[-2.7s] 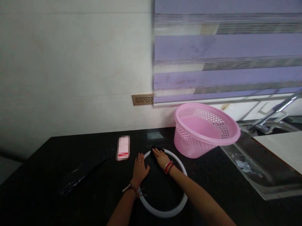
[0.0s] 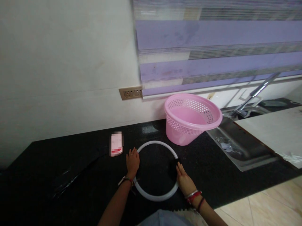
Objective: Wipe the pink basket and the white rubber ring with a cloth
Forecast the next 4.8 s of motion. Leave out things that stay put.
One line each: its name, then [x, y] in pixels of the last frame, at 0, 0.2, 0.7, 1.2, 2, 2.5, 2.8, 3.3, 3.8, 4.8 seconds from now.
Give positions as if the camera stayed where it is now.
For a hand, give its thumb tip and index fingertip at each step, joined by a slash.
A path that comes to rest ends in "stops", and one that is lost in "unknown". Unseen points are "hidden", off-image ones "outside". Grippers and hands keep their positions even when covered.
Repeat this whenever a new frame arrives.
white rubber ring: [156, 170] [156, 170] [155, 170] [155, 168] [151, 154] [150, 152] [150, 151] [150, 152] [150, 151] [148, 154]
small black cloth: [174, 165] [173, 162] [164, 148] [174, 170] [166, 153] [165, 149] [160, 163] [166, 143] [168, 152] [166, 154]
left hand: [137, 153]/[137, 149] [138, 153]/[138, 148] [137, 153]/[137, 149] [136, 153]/[135, 148] [131, 157]/[129, 151] [131, 151]/[130, 145] [131, 153]/[130, 146] [131, 154]/[131, 146] [131, 154]/[131, 146] [131, 158]/[131, 151]
right hand: [180, 174]/[174, 165] [178, 169]/[174, 161] [169, 151]/[165, 146] [179, 178]/[175, 168] [170, 159]/[168, 152] [169, 154]/[166, 148] [167, 171]/[160, 162] [171, 147]/[166, 144] [172, 156]/[169, 152] [170, 158]/[167, 155]

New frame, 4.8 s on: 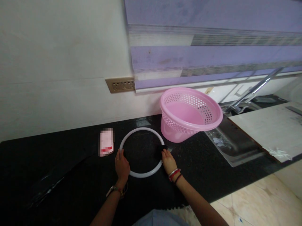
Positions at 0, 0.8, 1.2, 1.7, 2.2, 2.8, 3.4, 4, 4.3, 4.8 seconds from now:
small black cloth: [161, 151] [158, 145] [158, 143] [158, 145] [157, 155] [157, 142] [157, 147] [146, 171] [137, 174] [137, 173]
left hand: [123, 156]/[123, 148] [123, 156]/[123, 149] [123, 156]/[124, 149] [124, 156]/[124, 148] [124, 156]/[123, 148] [128, 144]/[124, 136] [124, 144]/[126, 137] [123, 147]/[124, 140] stops
right hand: [164, 155]/[161, 152] [162, 148]/[159, 146] [162, 146]/[160, 143] [162, 148]/[159, 146] [160, 156]/[156, 153] [161, 143]/[157, 142] [160, 150]/[157, 148] [152, 175]/[146, 172] [139, 179]/[138, 177] [140, 175]/[140, 176]

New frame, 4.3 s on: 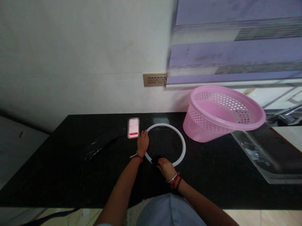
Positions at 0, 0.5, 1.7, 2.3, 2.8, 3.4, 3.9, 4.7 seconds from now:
small black cloth: [157, 161] [157, 161] [177, 161] [172, 164] [175, 164] [173, 165] [174, 162] [180, 159]
left hand: [147, 136]/[148, 131] [146, 136]/[148, 131] [148, 145]/[151, 139] [148, 145]/[150, 139] [148, 149]/[149, 142] [148, 146]/[151, 141] [147, 151]/[149, 145] [147, 154]/[148, 146]
right hand: [159, 166]/[157, 164] [160, 163]/[159, 164] [179, 164]/[178, 166] [173, 166]/[171, 168] [178, 165]/[176, 167] [173, 167]/[172, 169] [175, 165]/[175, 168] [182, 162]/[179, 163]

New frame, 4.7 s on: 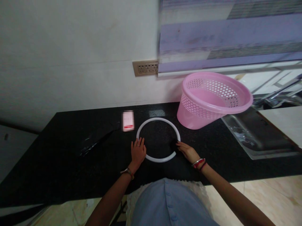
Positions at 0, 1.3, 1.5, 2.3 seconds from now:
white rubber ring: [159, 139] [161, 143] [161, 142] [163, 146]
small black cloth: [175, 146] [148, 121] [152, 122] [171, 127]
left hand: [143, 144]/[144, 137] [139, 139]/[141, 130] [139, 139]/[141, 130] [145, 137]/[142, 130]
right hand: [177, 149]/[174, 150] [150, 122]/[148, 121] unknown

